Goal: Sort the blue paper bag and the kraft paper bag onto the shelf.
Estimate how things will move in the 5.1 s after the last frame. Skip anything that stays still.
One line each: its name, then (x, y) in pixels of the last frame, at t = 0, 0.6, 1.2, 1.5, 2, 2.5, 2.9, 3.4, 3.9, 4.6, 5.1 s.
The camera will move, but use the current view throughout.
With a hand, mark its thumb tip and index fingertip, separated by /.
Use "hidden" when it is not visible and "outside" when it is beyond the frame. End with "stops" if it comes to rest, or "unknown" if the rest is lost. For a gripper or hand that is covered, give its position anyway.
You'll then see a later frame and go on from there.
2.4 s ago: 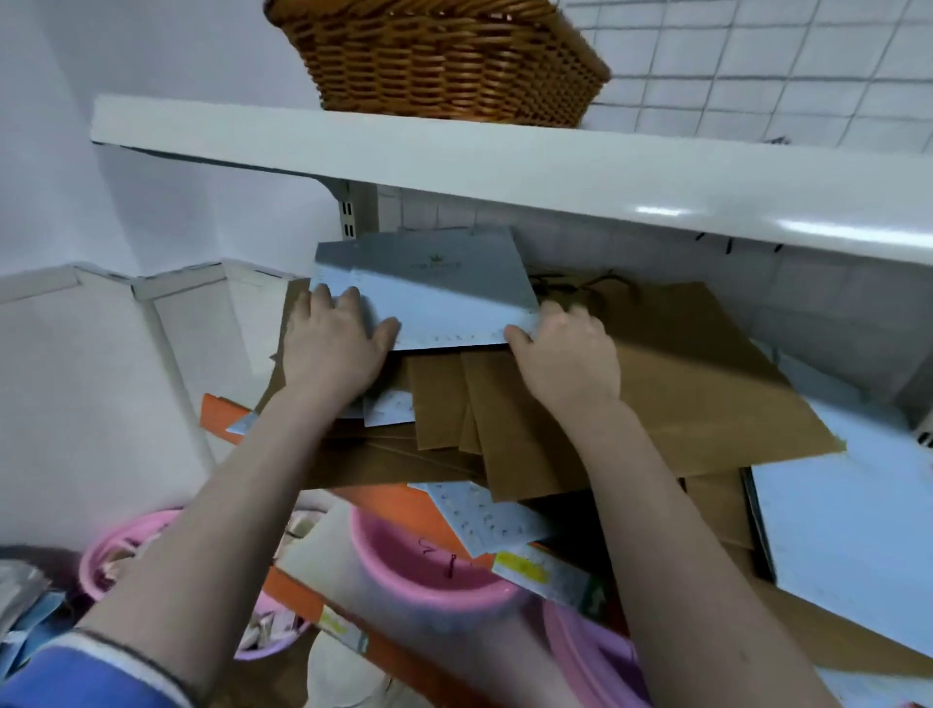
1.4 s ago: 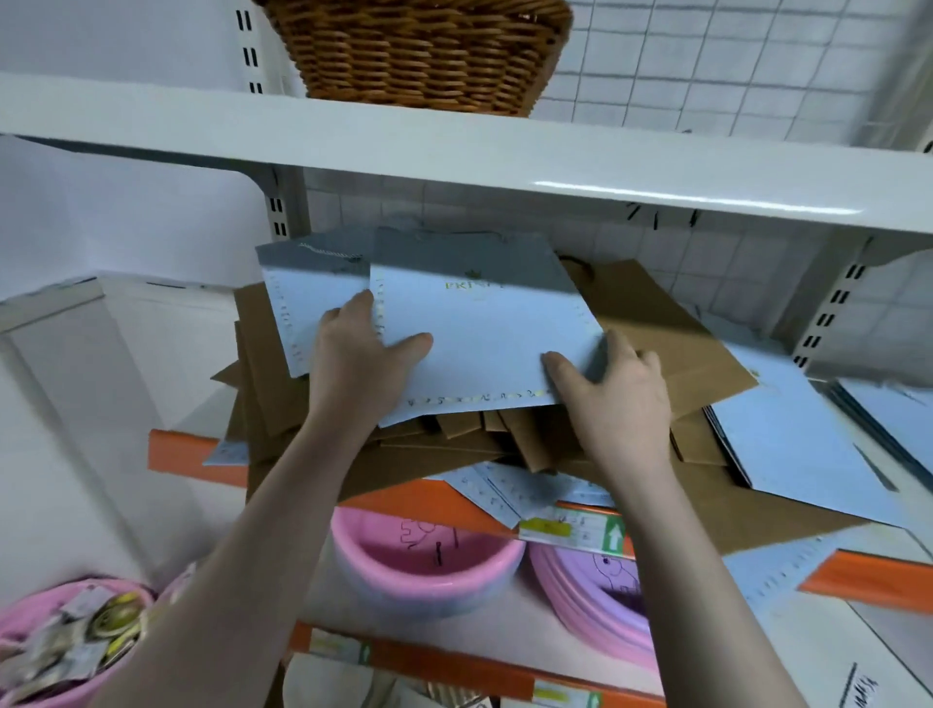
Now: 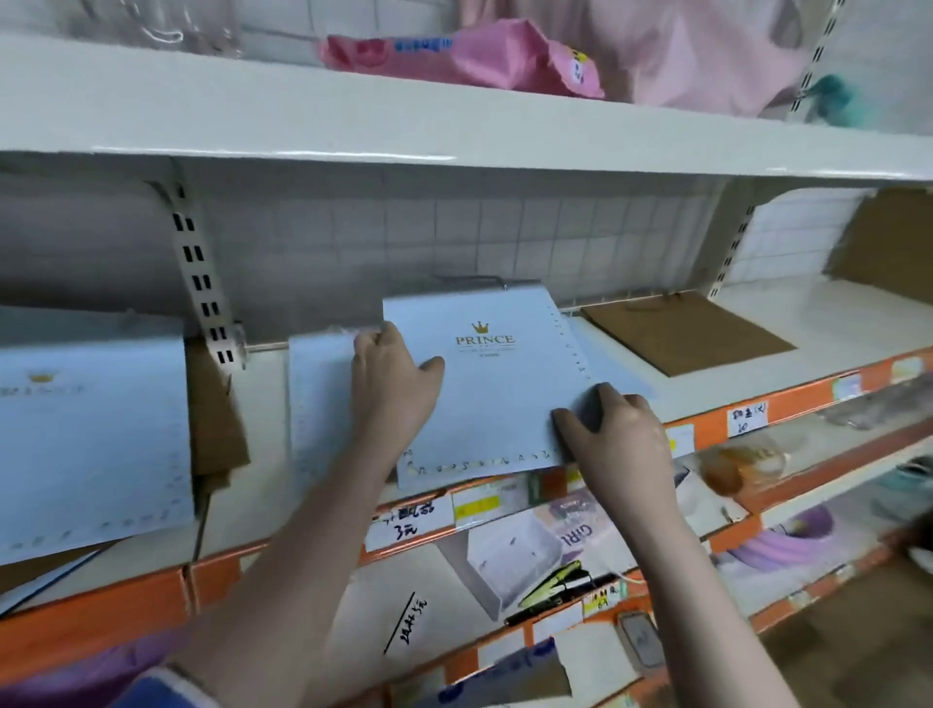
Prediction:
blue PRINCE paper bag: (488, 380) (564, 357) (566, 366) (561, 366) (571, 361) (561, 363) stops
left hand: (432, 351)/(389, 326) (531, 351)/(513, 354) (528, 363)/(502, 363) (523, 367)/(495, 369) (526, 359)/(485, 340) (368, 472)/(293, 455) outside unknown
right hand: (560, 406)/(595, 420) (621, 363)/(633, 362) (621, 371)/(622, 369) (612, 366)/(611, 366) (605, 360)/(608, 362) (486, 419)/(486, 385) (249, 528)/(278, 467) outside outside outside outside

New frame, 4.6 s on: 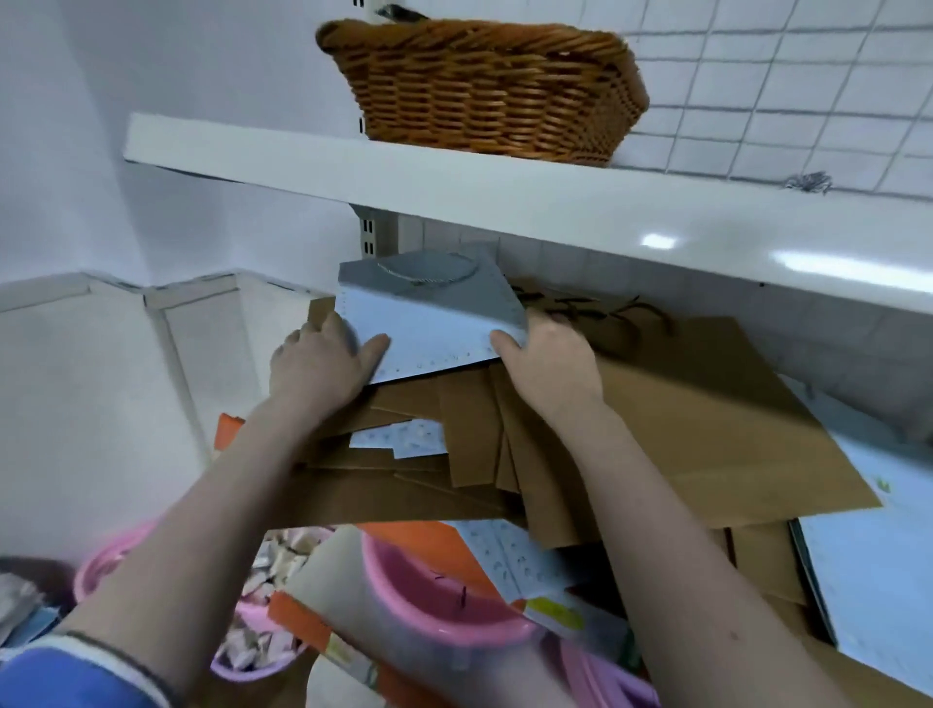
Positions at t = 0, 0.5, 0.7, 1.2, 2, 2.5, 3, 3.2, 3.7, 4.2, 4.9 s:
blue PRINCE paper bag with rope handle showing: (430, 314) (424, 311) (436, 331) (705, 458) outside outside outside outside outside stops
left hand: (382, 334)/(335, 332) (384, 321)/(346, 312) (379, 321)/(357, 300) (684, 438)/(600, 421) outside outside outside outside outside outside outside/(590, 635)
right hand: (496, 331)/(522, 341) (474, 330)/(512, 338) (487, 357)/(539, 340) (855, 550)/(907, 512) outside outside outside outside outside outside outside

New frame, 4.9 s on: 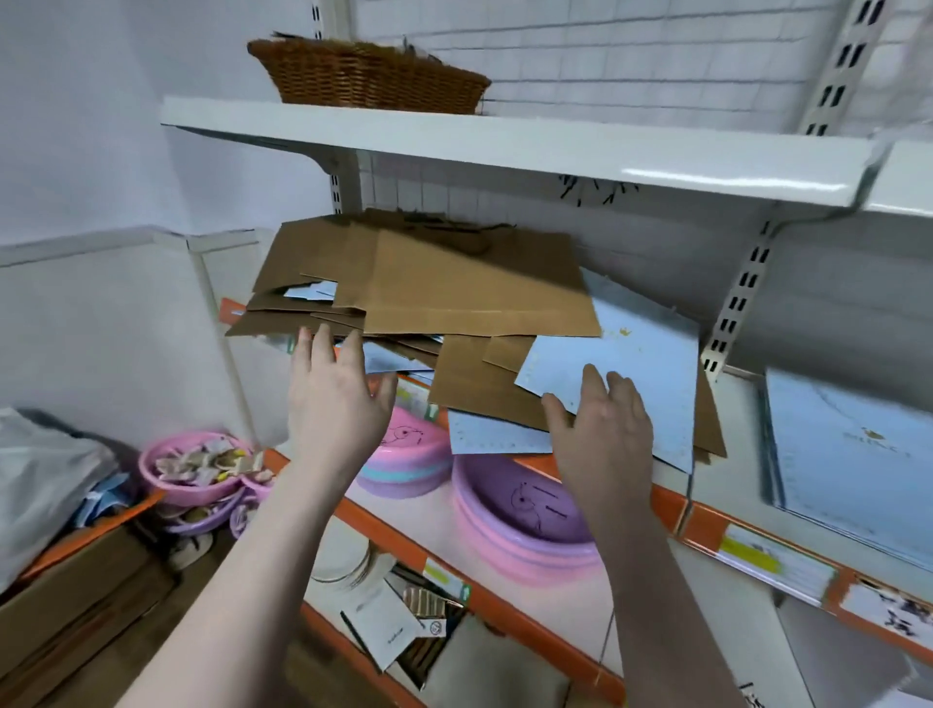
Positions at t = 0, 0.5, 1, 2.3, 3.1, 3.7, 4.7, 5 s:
kraft paper bag with looped cord handles: (478, 283) (478, 283) (480, 292) (562, 409) outside outside outside outside
left hand: (387, 365)/(348, 331) (415, 285)/(383, 264) (431, 279)/(386, 260) (466, 367)/(411, 307) outside outside outside outside
right hand: (551, 390)/(593, 361) (545, 328)/(581, 312) (543, 308)/(590, 295) (722, 451)/(779, 426) outside outside outside outside

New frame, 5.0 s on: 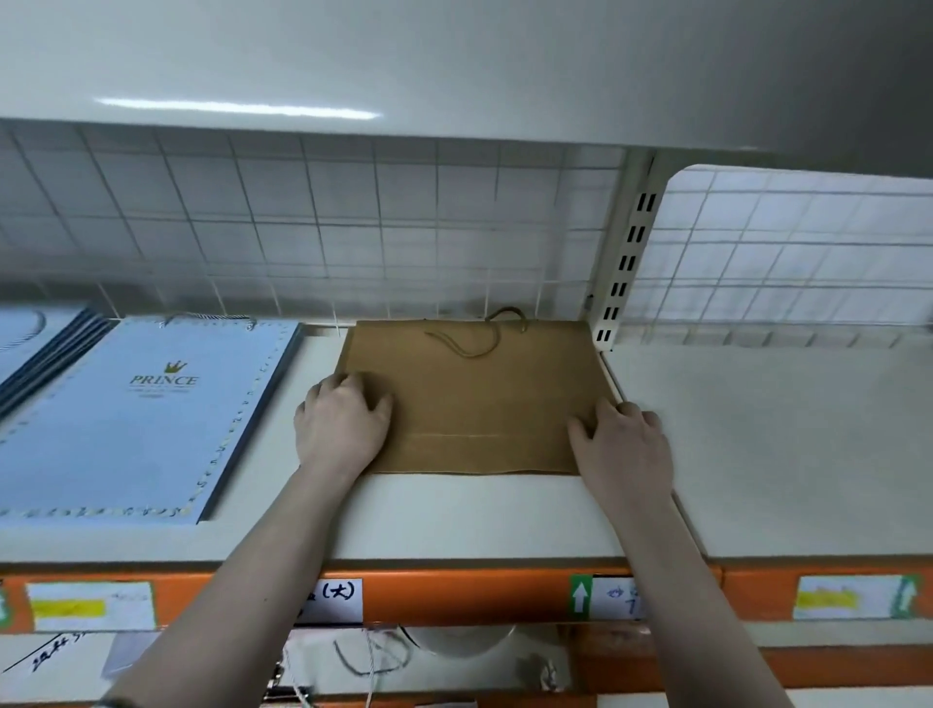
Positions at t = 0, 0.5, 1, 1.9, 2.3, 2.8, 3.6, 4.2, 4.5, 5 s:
kraft paper bag with looped cord handles: (474, 397) (464, 394) (461, 387) (457, 384) (484, 374) stops
left hand: (383, 389)/(358, 384) (375, 391)/(349, 393) (376, 381)/(351, 381) (422, 474)/(386, 396) (382, 451)/(343, 399) outside outside outside outside outside
right hand: (575, 411)/(596, 413) (568, 416)/(586, 412) (562, 420)/(586, 412) (514, 457)/(540, 405) (491, 454)/(519, 417) (84, 543)/(152, 473) outside outside outside outside

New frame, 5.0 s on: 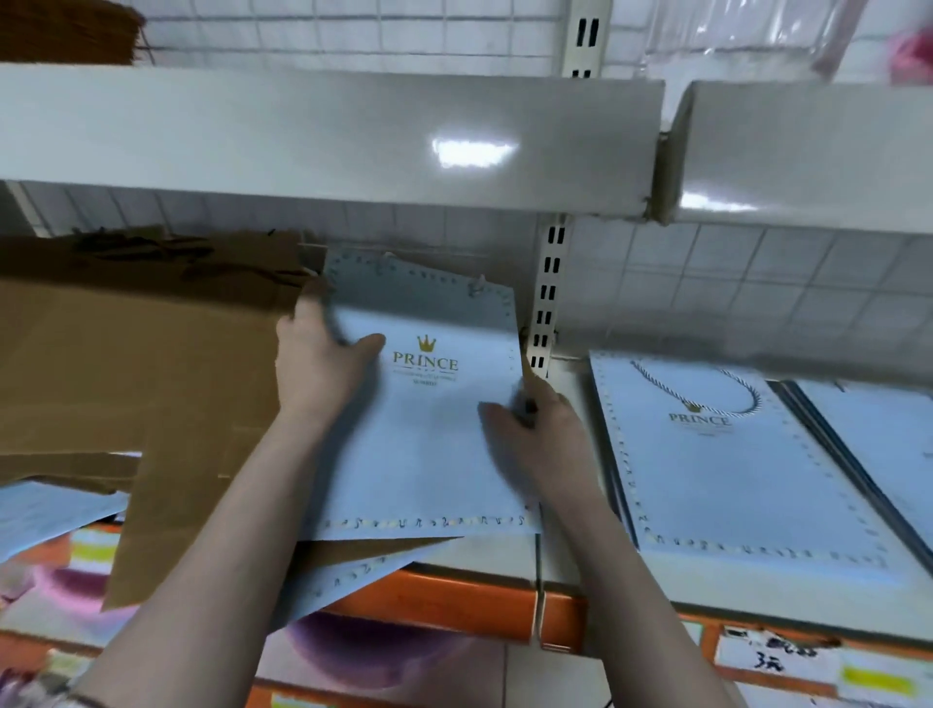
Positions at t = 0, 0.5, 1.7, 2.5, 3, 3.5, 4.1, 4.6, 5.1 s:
blue PRINCE paper bag: (423, 397) (427, 421) outside outside outside (822, 412) stops
kraft paper bag with flat handle: (535, 396) (535, 396) (535, 396) (535, 396) (535, 396) (535, 396) (535, 396) (535, 396) (407, 391)
left hand: (377, 330)/(317, 279) (362, 335)/(321, 294) (931, 440)/(871, 422) (899, 461)/(858, 452) (893, 448)/(840, 440) (873, 441)/(819, 382) (430, 459)/(365, 405) (287, 435)/(227, 385) (329, 387)/(248, 340)
right hand: (487, 409)/(514, 410) (512, 436)/(533, 416) outside outside outside outside (603, 493)/(629, 452) (463, 461)/(499, 445) (435, 450)/(459, 406)

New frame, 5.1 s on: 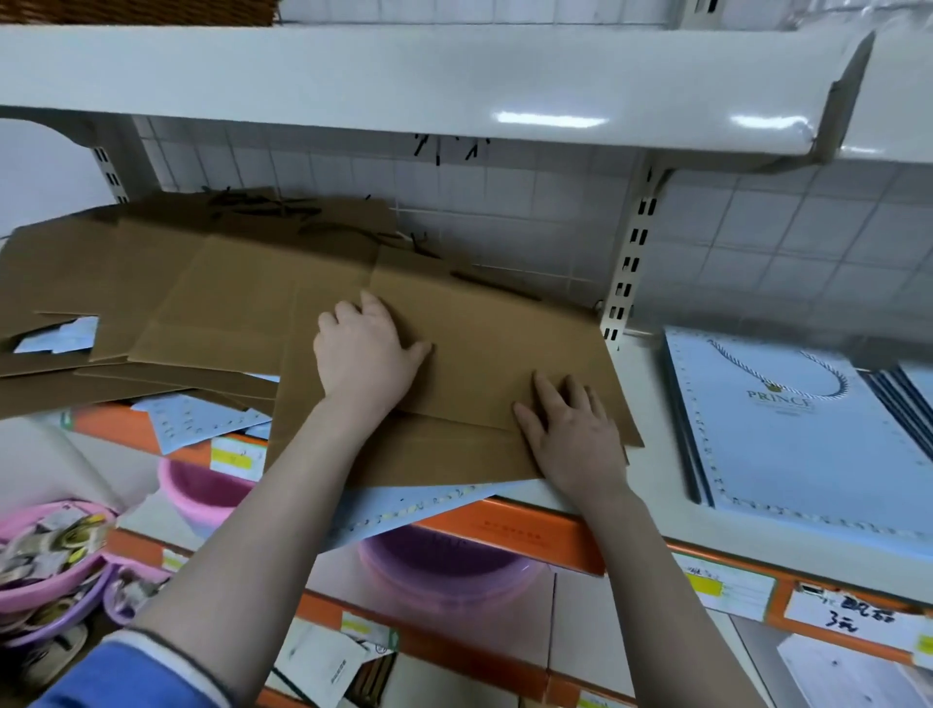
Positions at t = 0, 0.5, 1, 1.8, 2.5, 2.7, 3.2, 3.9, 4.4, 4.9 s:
kraft paper bag with flat handle: (488, 350) (475, 337) (430, 337) (668, 393) outside outside outside outside outside outside
left hand: (427, 337)/(359, 290) (394, 310)/(369, 287) (292, 316)/(270, 308) (676, 392)/(602, 353) outside outside outside outside outside outside
right hand: (518, 403)/(539, 367) (529, 392)/(556, 358) (551, 361)/(588, 350) outside outside outside outside outside outside outside

